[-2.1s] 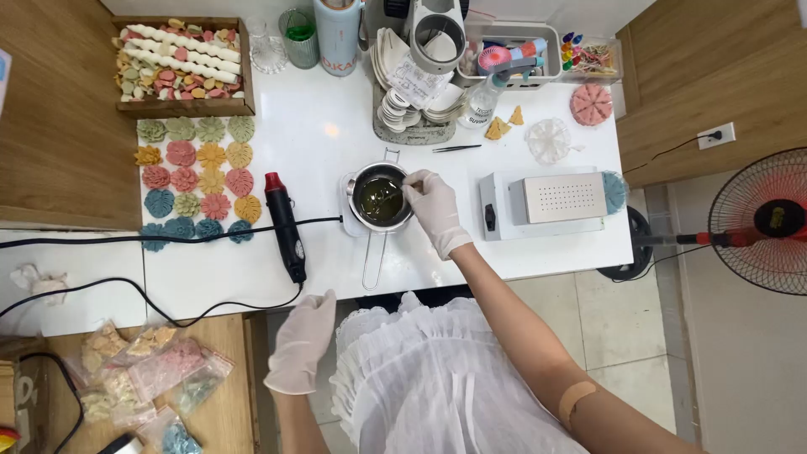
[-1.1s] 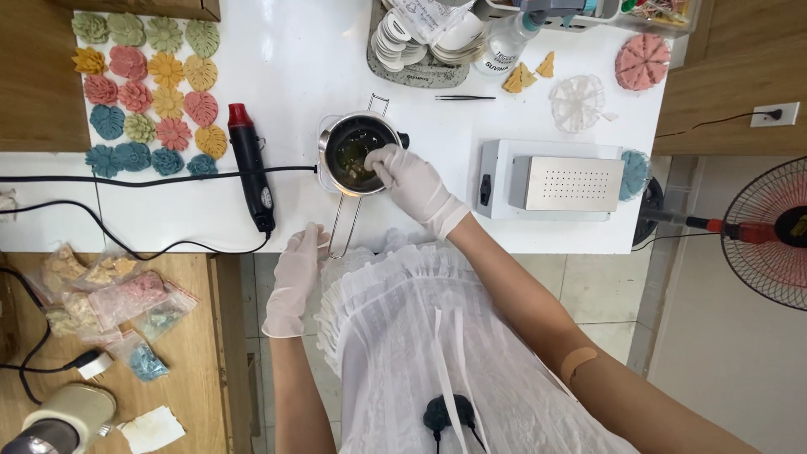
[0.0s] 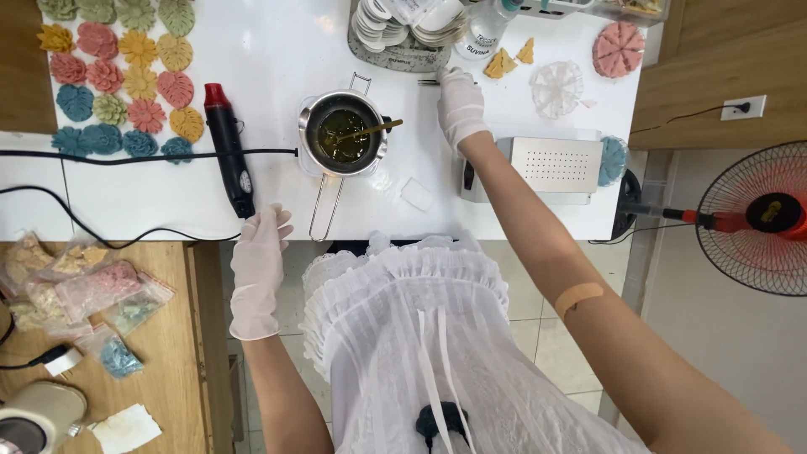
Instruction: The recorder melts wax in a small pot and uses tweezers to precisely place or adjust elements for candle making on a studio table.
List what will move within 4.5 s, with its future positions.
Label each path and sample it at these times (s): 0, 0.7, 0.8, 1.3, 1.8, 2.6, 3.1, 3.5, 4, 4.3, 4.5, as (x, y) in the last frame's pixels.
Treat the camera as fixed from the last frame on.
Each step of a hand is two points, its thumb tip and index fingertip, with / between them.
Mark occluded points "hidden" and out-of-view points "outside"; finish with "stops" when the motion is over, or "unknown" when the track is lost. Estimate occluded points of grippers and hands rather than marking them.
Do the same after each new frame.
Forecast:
black tweezers: (431, 82) (439, 39) (448, 55) (372, 130) (359, 133) (359, 129) (386, 135) (395, 116) (392, 126) (473, 134) (469, 146)
left hand: (267, 212)/(279, 208) (400, 194)/(425, 166) (414, 182)/(408, 169) (420, 181)/(403, 157) (410, 189)/(403, 184) (410, 190)/(402, 184) (408, 164)/(400, 151) (429, 165)/(416, 151) (443, 177)/(439, 153) (433, 174)/(417, 155) (436, 185)/(426, 171)
right hand: (449, 96)/(440, 74) (441, 46)/(444, 24) (446, 63)/(447, 46) (376, 138)/(373, 125) (367, 140)/(366, 133) (369, 132)/(368, 128) (388, 137)/(391, 130) (394, 122)/(399, 115) (392, 131)/(395, 128) (469, 141)/(474, 139) (471, 151)/(477, 150)

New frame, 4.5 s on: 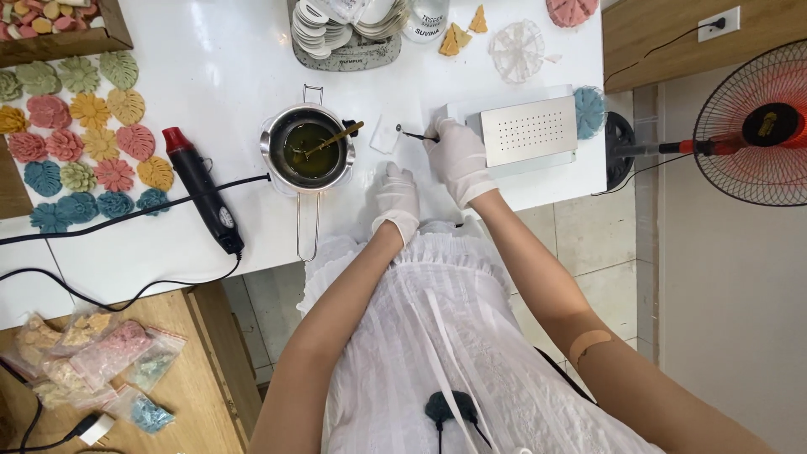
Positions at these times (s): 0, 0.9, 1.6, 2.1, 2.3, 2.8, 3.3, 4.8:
black tweezers: (421, 136) (406, 130) (402, 127) (406, 134) stops
folded white tissue: (385, 139) (385, 139) (385, 139) (388, 141) (387, 138) (381, 138) (381, 141) (394, 189)
left hand: (409, 179)/(396, 168) (416, 218)/(403, 209) (422, 199)/(404, 196) (400, 178)/(401, 162) (399, 170)/(395, 149) (392, 168)/(383, 156) (368, 144)/(370, 139) (377, 182)/(375, 179)
right hand: (427, 139)/(433, 137) (413, 132)/(416, 129) (409, 132)/(414, 129) (414, 133)/(416, 129) (414, 139)/(417, 135) (406, 138)/(411, 132) (416, 148)/(423, 145) (414, 143)/(418, 141)

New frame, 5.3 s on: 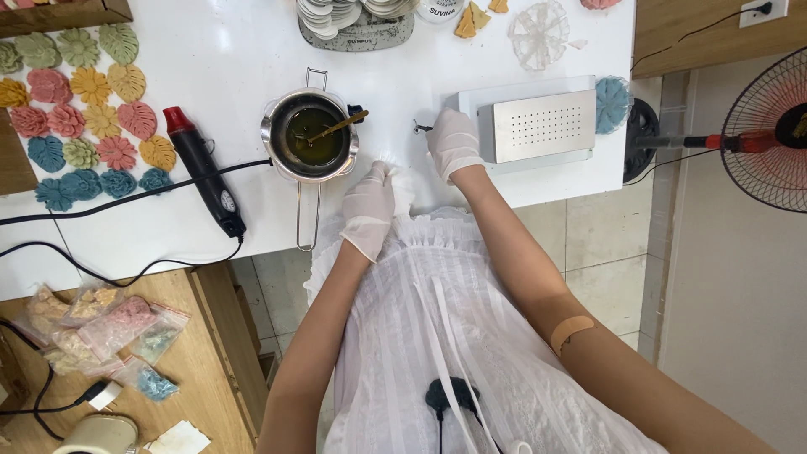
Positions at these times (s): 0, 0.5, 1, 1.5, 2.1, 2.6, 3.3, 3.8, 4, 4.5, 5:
black tweezers: (426, 127) (427, 125) (432, 120) (447, 121) (427, 119) (420, 125) (424, 125) (423, 127) (429, 124) (378, 122) (318, 136)
folded white tissue: (400, 189) (395, 188) (397, 183) (415, 135) (403, 124) (404, 125) (407, 125) (406, 123) (408, 123) hidden hidden
small metal wick tab: (416, 129) (416, 127) (422, 120) (432, 114) (414, 112) (405, 118) (408, 120) (406, 119) (399, 129) stops
left hand: (388, 177)/(387, 173) (382, 177)/(380, 171) (381, 172)/(379, 167) (405, 142)/(392, 112) (423, 162)/(423, 128) (420, 167)/(418, 133) (420, 164)/(420, 132) (420, 167)/(420, 133) (421, 169)/(421, 137) (369, 198)/(359, 180) (266, 227)/(264, 217)
right hand: (431, 135)/(440, 136) (436, 128)/(439, 124) (439, 124)/(444, 122) (451, 126)/(461, 124) (428, 122)/(435, 122) (424, 126)/(430, 127) (425, 132)/(432, 130) (427, 134)/(434, 131) (431, 131)/(439, 128) (381, 128)/(380, 112) (317, 146)/(317, 132)

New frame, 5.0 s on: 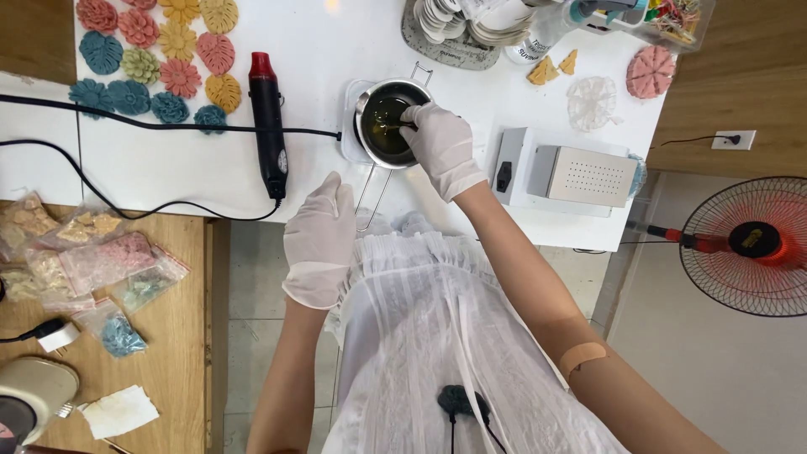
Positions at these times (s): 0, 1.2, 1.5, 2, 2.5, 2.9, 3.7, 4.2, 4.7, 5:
black tweezers: (406, 124) (421, 144) (428, 140) (427, 153) (486, 153) (474, 146) (475, 145) (488, 137) (422, 134) (426, 139)
left hand: (344, 189)/(334, 179) (342, 181)/(334, 170) (344, 176)/(336, 163) (354, 176)/(347, 163) (373, 167)/(364, 154) (369, 162)/(364, 148) (370, 162)/(359, 150) (367, 167)/(350, 154) (357, 171)/(342, 161) (353, 168)/(341, 156)
right hand: (402, 132)/(406, 119) (420, 144)/(422, 137) (424, 144)/(426, 139) (426, 153)/(427, 147) (494, 153)/(497, 156) (484, 147)/(483, 150) (484, 150)/(488, 152) (488, 143)/(495, 143) (419, 138)/(425, 132) (402, 134)/(403, 130)

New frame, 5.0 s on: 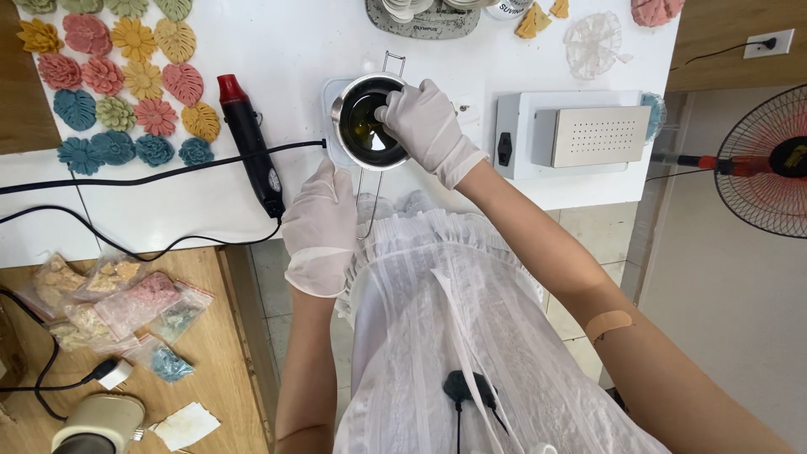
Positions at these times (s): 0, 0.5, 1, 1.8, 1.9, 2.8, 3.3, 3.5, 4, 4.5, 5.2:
black tweezers: (413, 120) (422, 126) (430, 132) (434, 130) (439, 135) (474, 117) (467, 115) (467, 114) (470, 115) (429, 110) (411, 107)
left hand: (342, 172)/(329, 161) (337, 173)/(324, 163) (349, 172)/(335, 161) (371, 185)/(334, 167) (381, 187)/(360, 176) (351, 175)/(371, 189) (355, 178)/(374, 190) (355, 180)/(375, 191) (356, 177)/(376, 190) (357, 179)/(377, 190) (358, 184)/(376, 188)
right hand: (387, 121)/(387, 116) (384, 125)/(382, 117) (418, 136)/(421, 132) (434, 134)/(439, 133) (438, 137)/(443, 133) (479, 120)/(482, 121) (470, 119)/(474, 118) (470, 119)/(475, 117) (475, 119)/(479, 116) (421, 111)/(424, 100) (379, 119)/(371, 106)

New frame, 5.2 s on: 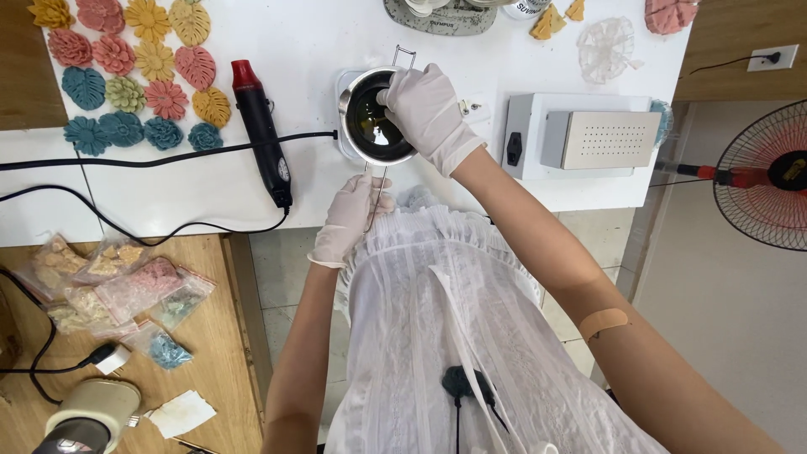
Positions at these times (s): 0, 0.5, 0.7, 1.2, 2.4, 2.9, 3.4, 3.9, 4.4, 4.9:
black tweezers: (423, 102) (410, 99) (424, 98) (435, 121) (511, 109) (500, 107) (496, 120) (506, 102) (422, 108) (414, 99)
right hand: (389, 112)/(383, 99) (406, 105)/(407, 99) (418, 103)/(420, 97) (436, 129)/(436, 120) (514, 112)/(520, 108) (503, 113)/(506, 112) (499, 125)/(504, 123) (500, 112)/(508, 103) (424, 112)/(430, 107) (417, 102)/(421, 99)

